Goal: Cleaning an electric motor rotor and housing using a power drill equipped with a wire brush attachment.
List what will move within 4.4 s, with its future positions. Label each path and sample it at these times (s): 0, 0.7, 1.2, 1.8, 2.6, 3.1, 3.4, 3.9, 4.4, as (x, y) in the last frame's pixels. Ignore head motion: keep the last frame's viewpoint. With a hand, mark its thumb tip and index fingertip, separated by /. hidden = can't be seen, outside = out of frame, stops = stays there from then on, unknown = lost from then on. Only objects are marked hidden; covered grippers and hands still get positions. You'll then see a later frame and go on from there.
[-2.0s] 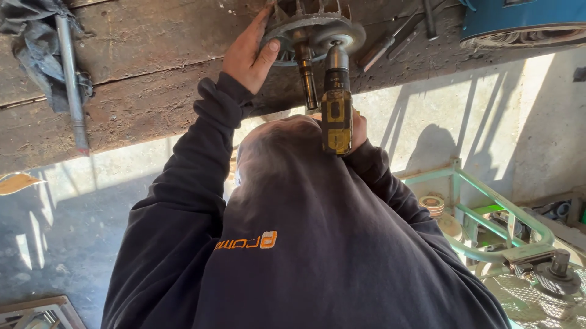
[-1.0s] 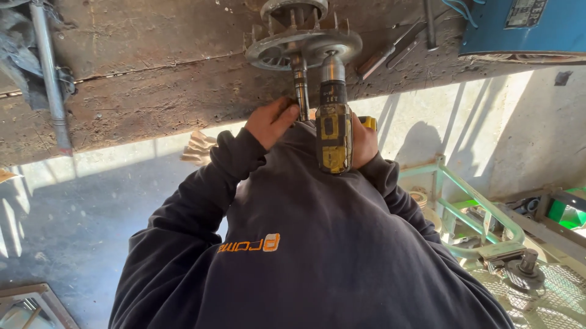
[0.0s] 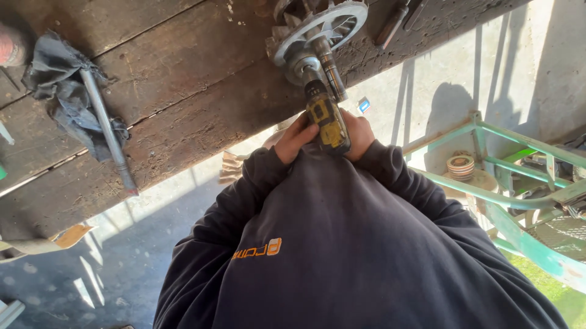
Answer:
yellow and black cordless drill with wire brush: (325, 117) (347, 120) (362, 115) (388, 108) (405, 99) (381, 101) (385, 103) (386, 122) (423, 8)
metal motor rotor with shaft and finned fan: (311, 20) (311, 20) (311, 20) (356, 14) (326, 24) (323, 22) (322, 22) (313, 23) (296, 27)
left hand: (309, 121)/(321, 110) (334, 135)/(320, 109) (332, 140)/(324, 122) (363, 16)/outside (290, 38)/outside (289, 37)/outside (279, 37)/outside (219, 24)/(230, 2) (302, 91)/(310, 86)
right hand: (326, 139)/(330, 115) (324, 131)/(325, 115) (333, 136)/(336, 119) (349, 137)/(352, 122) (361, 121)/(363, 117) (347, 126)/(351, 112) (350, 124)/(355, 104) (367, 128)/(362, 113) (401, 55)/(408, 23)

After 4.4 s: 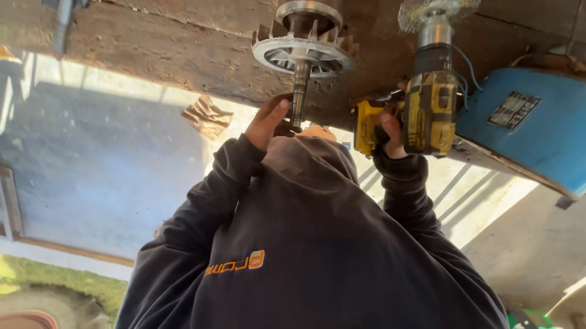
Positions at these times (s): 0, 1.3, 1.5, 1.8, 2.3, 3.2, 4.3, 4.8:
yellow and black cordless drill with wire brush: (423, 105) (429, 46) (441, 48) (413, 19) (413, 19) (413, 19) (413, 19) (199, 111)
metal motor rotor with shaft and finned fan: (306, 37) outside outside outside outside (232, 35) stops
left hand: (283, 102)/(294, 96) (209, 73)/(200, 48) (201, 65)/(194, 35) (203, 57)/(177, 17) (201, 45)/(182, 28) (155, 41)/outside (189, 182)/(208, 147) (193, 169)/(190, 167)
right hand: (388, 113)/(408, 89) (423, 30)/(429, 17) (424, 48)/(423, 37) (383, 48)/(398, 34) unknown

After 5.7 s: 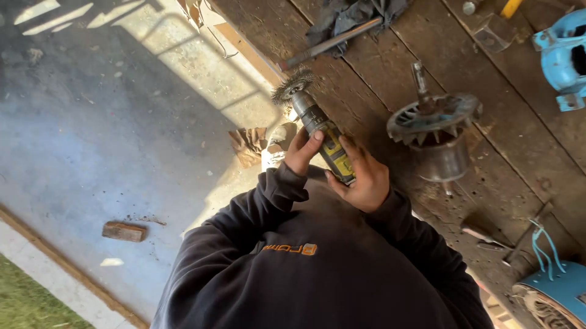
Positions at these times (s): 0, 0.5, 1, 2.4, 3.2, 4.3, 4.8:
yellow and black cordless drill with wire brush: (328, 142) (309, 13) (335, 41) (479, 170) stops
metal motor rotor with shaft and finned fan: (438, 135) (438, 135) (438, 135) (438, 135) (463, 228) (504, 232) (504, 238)
left hand: (318, 135)/(328, 125) outside (323, 7)/(336, 23) (476, 190)/(484, 174) (490, 147)/(477, 136) unknown
right hand: (330, 172)/(349, 135) (332, 162)/(343, 152) (372, 195)/(377, 191) (417, 268)/(423, 267) (466, 259)/(450, 253) (443, 258)/(442, 260) (432, 261)/(438, 266)

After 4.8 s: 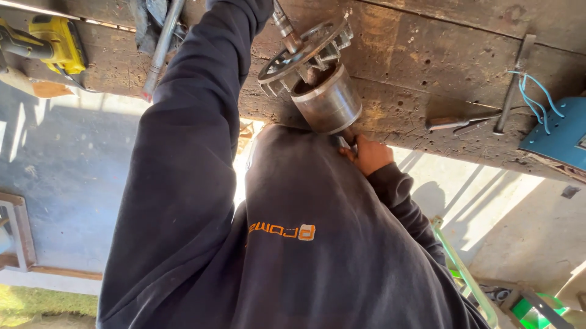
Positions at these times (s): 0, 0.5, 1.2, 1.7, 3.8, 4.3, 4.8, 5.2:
metal motor rotor with shaft and finned fan: (313, 78) (312, 91) (305, 113) (314, 121) (329, 112) (329, 112) (319, 116) (284, 109)
right hand: (343, 149)/(360, 146) (344, 164)/(353, 156) (327, 170)/(333, 156) (330, 172)/(337, 156) (343, 174)/(352, 162) (342, 174)/(351, 162) (330, 174)/(339, 165) (306, 174)/(314, 163)

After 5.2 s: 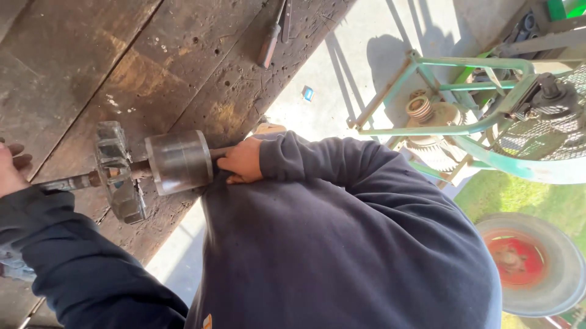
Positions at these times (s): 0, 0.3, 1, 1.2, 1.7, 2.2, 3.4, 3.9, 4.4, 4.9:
metal motor rotor with shaft and finned fan: (151, 167) (149, 171) (145, 171) (148, 173) (164, 169) (148, 141) (158, 116) (158, 123) (163, 125) (154, 127)
left hand: (3, 150)/(7, 141) outside outside (8, 161)/(10, 155) (80, 190)/(76, 195) (85, 187)/(102, 195) (92, 170)/(110, 179) (91, 179)/(106, 187) (98, 182)/(109, 183) (89, 182)/(101, 186)
right hand: (229, 184)/(230, 168) (229, 186)/(229, 170) (225, 171)/(226, 152) (230, 166)/(224, 145) (235, 142)/(233, 134) (198, 86)/(188, 77) (204, 72)/(180, 57) (205, 72)/(182, 51) (208, 80)/(190, 45) (211, 88)/(197, 38)

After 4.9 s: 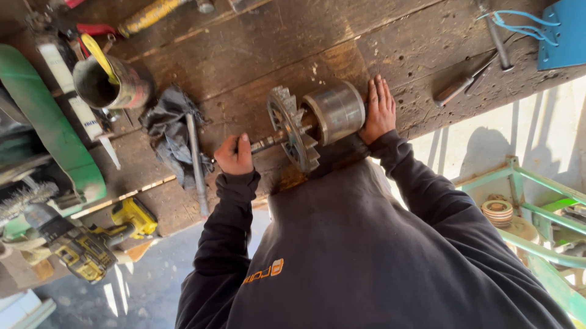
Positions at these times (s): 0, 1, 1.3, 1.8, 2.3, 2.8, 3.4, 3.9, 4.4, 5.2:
metal motor rotor with shaft and finned fan: (309, 122) (310, 118) (311, 117) (321, 108) (326, 106) (334, 108) (337, 108) (336, 108) (346, 104) (349, 127)
left hand: (244, 135)/(244, 143) (239, 128)/(244, 134) (239, 126)/(245, 131) (247, 115)/(253, 122) (257, 113)/(257, 120) (298, 126)/(285, 129) (307, 135)/(291, 126) (268, 117)/(265, 105) (286, 127)/(282, 127) (288, 141)/(289, 142)
right hand: (354, 117)/(373, 80) (368, 112)/(370, 74) (369, 110)/(369, 76) (377, 106)/(378, 69) (380, 107)/(381, 69) (386, 107)/(388, 67) (386, 105)/(386, 69) (387, 107)/(387, 69) (397, 102)/(398, 64) (399, 117)/(410, 80)

